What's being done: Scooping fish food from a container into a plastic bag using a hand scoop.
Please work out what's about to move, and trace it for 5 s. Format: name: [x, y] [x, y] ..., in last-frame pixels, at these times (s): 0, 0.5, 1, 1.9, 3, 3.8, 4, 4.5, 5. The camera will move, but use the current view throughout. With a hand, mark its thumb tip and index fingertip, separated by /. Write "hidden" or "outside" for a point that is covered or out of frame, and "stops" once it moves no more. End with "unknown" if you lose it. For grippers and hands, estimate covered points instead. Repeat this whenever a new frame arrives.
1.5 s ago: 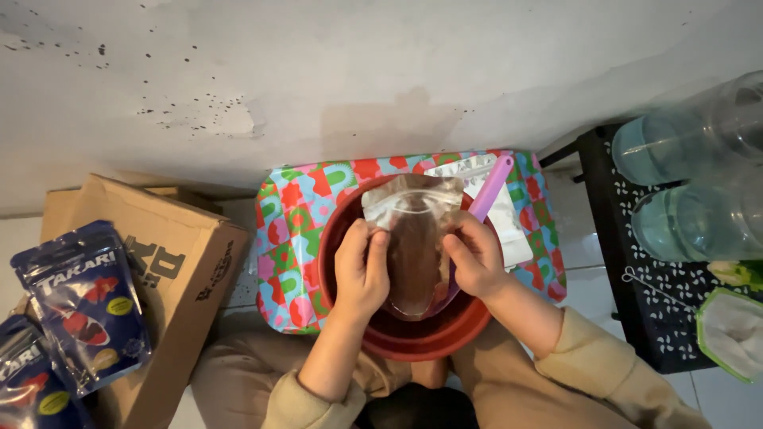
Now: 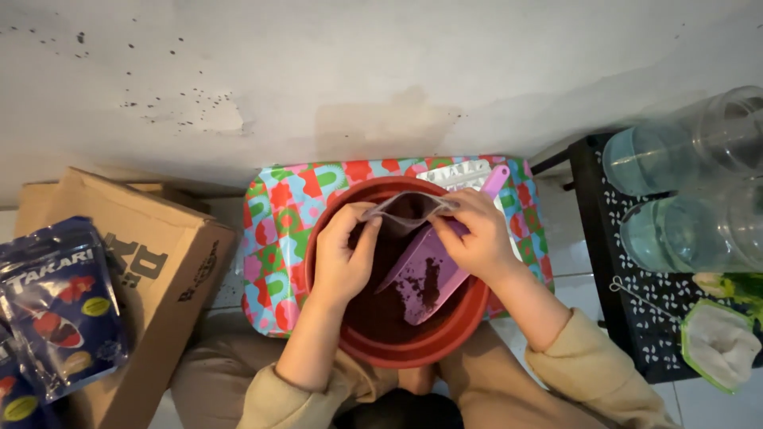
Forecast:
clear plastic zip pouch: [403, 220] [407, 213] [408, 210] stops
purple plastic hand scoop: [436, 260] [436, 260] [438, 261] [436, 269] [448, 256] [443, 261] [445, 258] [449, 252] [468, 240]
left hand: [381, 218]/[380, 219] [374, 218]/[373, 205] [378, 220]/[379, 206] [377, 219]/[375, 216] [376, 219]/[372, 218] [378, 221]/[374, 215] [378, 223]/[372, 209] stops
right hand: [426, 213]/[433, 212] [430, 212]/[434, 212] [438, 242]/[454, 212] [450, 245]/[459, 243] [462, 226]/[459, 219] [455, 236]/[453, 225] [455, 254]/[438, 243] [442, 296]/[398, 251] [471, 277]/[429, 239]

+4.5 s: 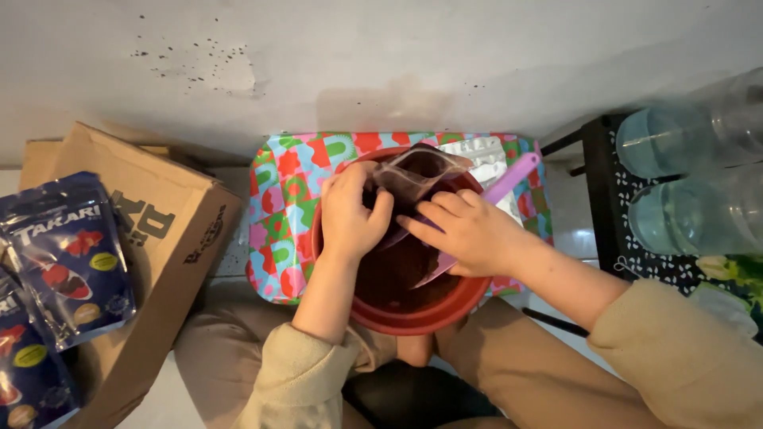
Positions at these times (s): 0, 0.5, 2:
purple plastic hand scoop: [455, 226] [476, 214] [468, 228]
right hand: [446, 270]/[405, 222] [476, 252]/[438, 211] [462, 268]/[441, 205]

